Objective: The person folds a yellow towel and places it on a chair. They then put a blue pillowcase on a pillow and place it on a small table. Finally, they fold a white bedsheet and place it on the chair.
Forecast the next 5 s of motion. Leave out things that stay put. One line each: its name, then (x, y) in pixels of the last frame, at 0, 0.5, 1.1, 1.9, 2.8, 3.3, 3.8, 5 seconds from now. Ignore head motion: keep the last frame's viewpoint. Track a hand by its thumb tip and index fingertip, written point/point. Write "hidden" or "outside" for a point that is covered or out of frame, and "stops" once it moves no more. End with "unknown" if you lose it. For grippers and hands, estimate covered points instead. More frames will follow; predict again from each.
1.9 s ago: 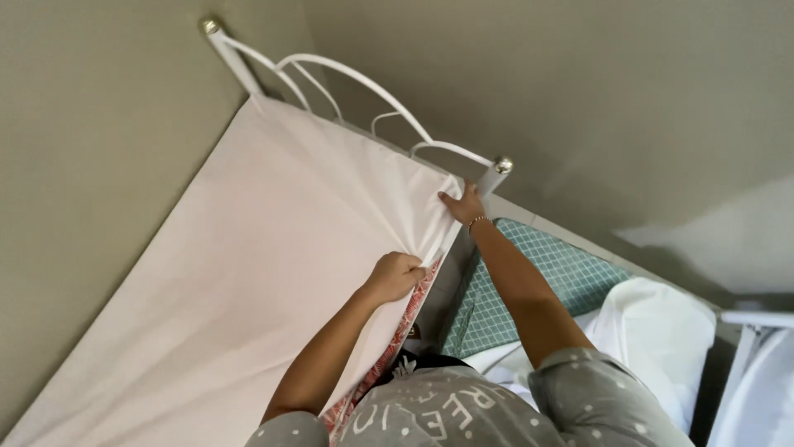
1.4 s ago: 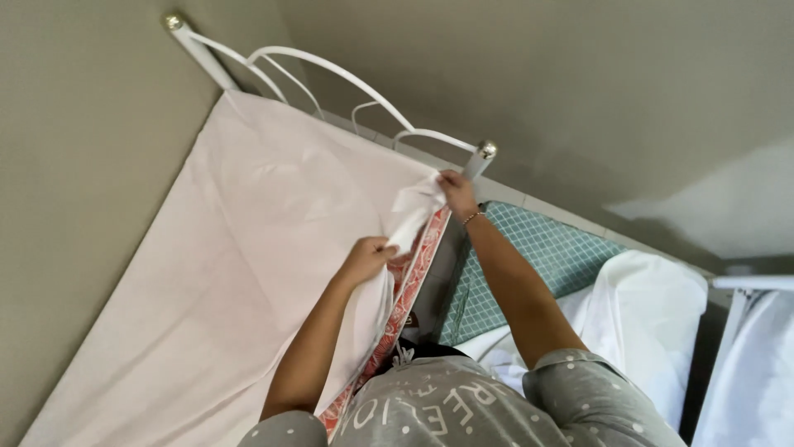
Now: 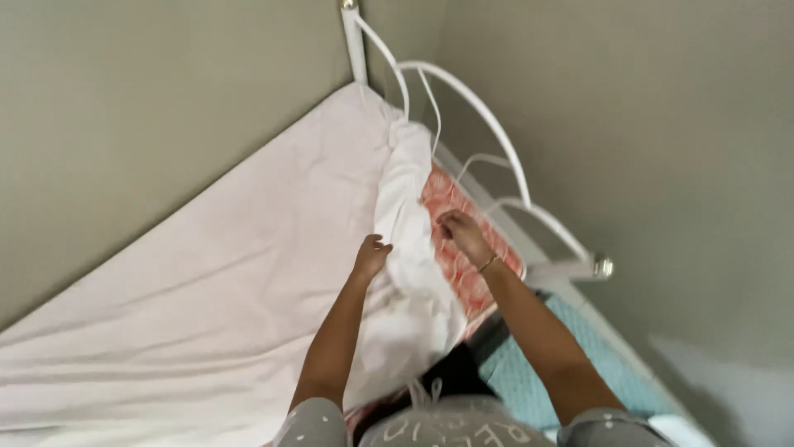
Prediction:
white bedsheet: (267, 273) (267, 273) (266, 280) (237, 278) (242, 269) (253, 277) (252, 294) (209, 383)
left hand: (391, 246)/(380, 236) (388, 225)/(345, 218) (382, 211)/(388, 220) (338, 155)/(344, 182) (362, 161)/(361, 175) (367, 211)/(365, 228) (342, 227)/(347, 225) (286, 390)/(288, 375)
right hand: (445, 221)/(440, 224) (441, 218)/(439, 224) (385, 168)/(380, 183) (391, 180)/(378, 167) (385, 162)/(379, 163) (351, 116)/(361, 127) (346, 161)/(358, 165) (247, 355)/(260, 361)

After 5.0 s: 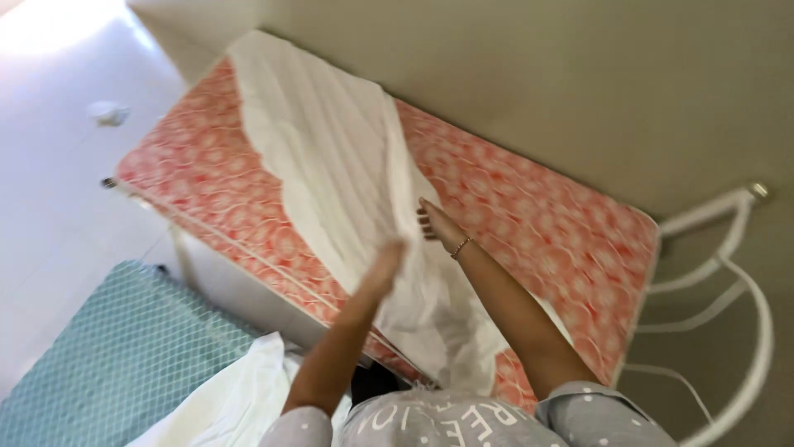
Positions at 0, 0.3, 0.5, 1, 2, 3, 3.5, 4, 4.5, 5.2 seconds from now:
white bedsheet: (366, 199) (364, 207) (355, 218) (338, 206) (308, 169) (308, 156) (306, 154) (303, 199) (232, 197) (56, 224)
left hand: (402, 242)/(409, 241) (385, 257)/(390, 256) (310, 215)/(324, 221) (330, 199)/(330, 203) (272, 156)/(284, 151) (320, 185)/(316, 198) (298, 189)/(280, 171) (255, 182)/(256, 169) (157, 246)/(68, 265) outside
right hand: (423, 200)/(417, 213) (410, 195)/(400, 184) (380, 220)/(370, 206) (344, 232)/(334, 227) (322, 190)/(311, 188) (314, 127)/(311, 130) (299, 173)/(285, 166) (311, 236)/(333, 184) (231, 238)/(236, 181) (117, 238)/(103, 177)

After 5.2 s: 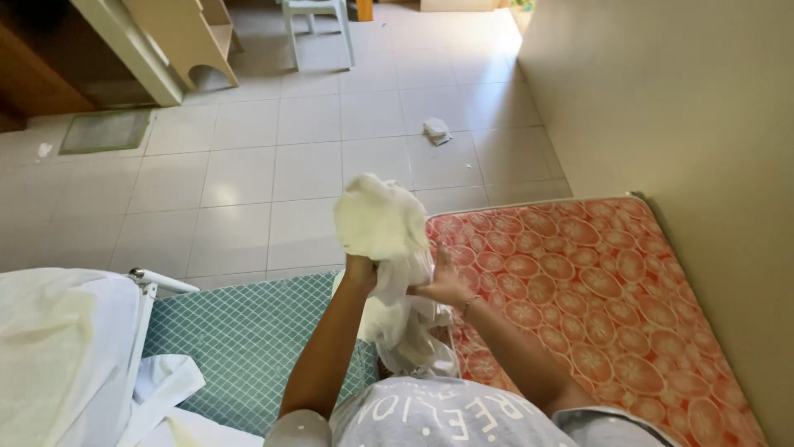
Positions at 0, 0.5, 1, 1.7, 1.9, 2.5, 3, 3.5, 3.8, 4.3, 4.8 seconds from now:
white bedsheet: (391, 255) (347, 189) (366, 93) (326, 16) (321, 9) outside outside outside outside stops
left hand: (377, 212)/(369, 204) (290, 190)/(310, 192) (349, 118)/(312, 76) (313, 9)/(307, 8) outside outside outside outside outside outside outside
right hand: (408, 288)/(438, 235) (387, 159)/(364, 160) (398, 59)/(371, 57) (376, 15)/(380, 21) outside/(344, 9) outside outside outside outside outside outside/(389, 4)

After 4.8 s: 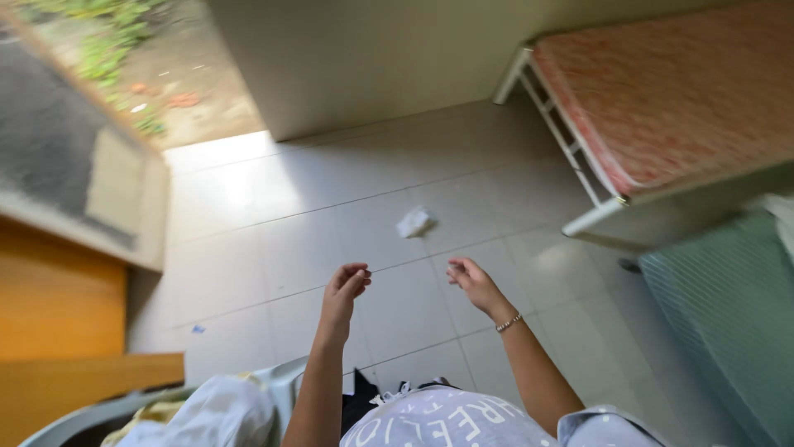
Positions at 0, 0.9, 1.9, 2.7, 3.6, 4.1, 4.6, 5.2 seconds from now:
left hand: (358, 272)/(363, 267) (676, 274)/(681, 282) outside outside outside outside outside outside
right hand: (449, 270)/(447, 262) (733, 357)/(720, 349) outside outside outside outside outside outside

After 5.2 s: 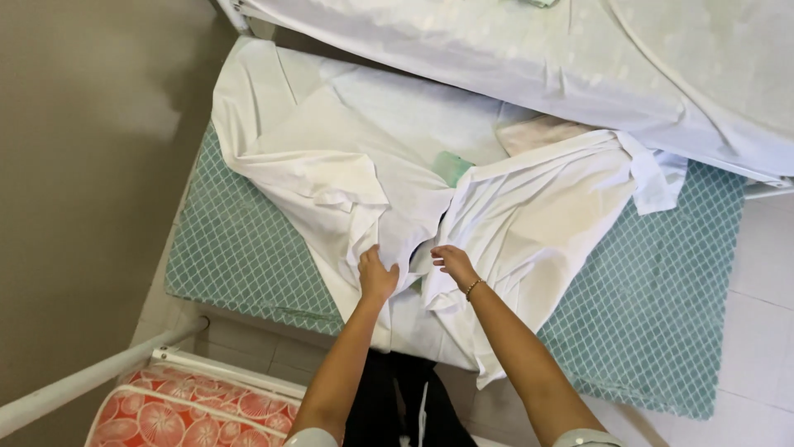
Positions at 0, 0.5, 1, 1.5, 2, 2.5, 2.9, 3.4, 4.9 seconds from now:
blue patterned pillow: (419, 250) (433, 266) (464, 234) (429, 262) (463, 244) (505, 297) (600, 342) (597, 406) outside
white pillowcase: (391, 192) (407, 194) (381, 190) (385, 220) (431, 269) (461, 302) (551, 322) (517, 362) outside
rumpled white bedsheet: (490, 223) (487, 222) (497, 230) (504, 162) stops
left hand: (396, 265)/(378, 246) (394, 219)/(407, 202) (319, 265)/(311, 250) (393, 265)/(362, 265) (404, 232)/(418, 227) (512, 262)/(521, 269) (619, 335)/(618, 317) (677, 334)/(674, 316) outside
right hand: (436, 249)/(430, 252) (430, 235)/(430, 234) (436, 224)/(432, 225) (388, 205)/(386, 213) (446, 285)/(453, 268) (484, 339)/(510, 306) (644, 382)/(679, 383) outside outside

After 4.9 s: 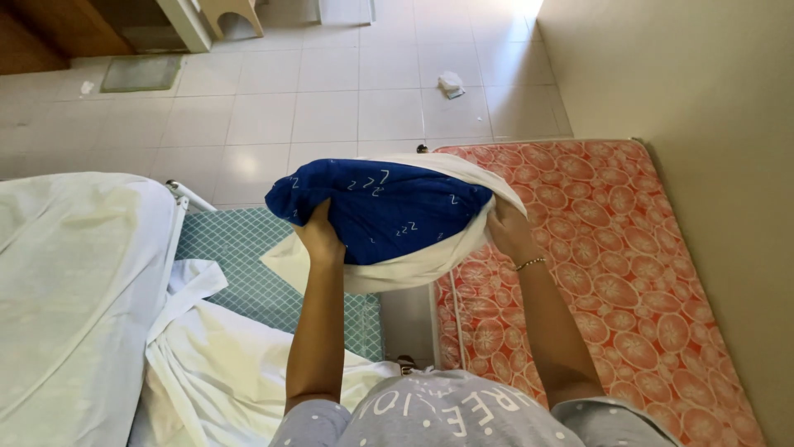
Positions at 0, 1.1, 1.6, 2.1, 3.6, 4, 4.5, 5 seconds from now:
blue patterned pillow: (385, 211) (336, 189) (369, 57) outside (345, 28) outside outside outside
white pillowcase: (416, 264) (410, 216) (430, 115) (406, 145) outside outside outside outside
left hand: (327, 197)/(314, 181) (378, 190)/(325, 146) (408, 48)/(401, 44) outside outside outside outside outside
right hand: (487, 209)/(490, 183) (385, 139)/(383, 149) (435, 57)/(430, 46) (411, 93)/(408, 92) outside outside outside outside

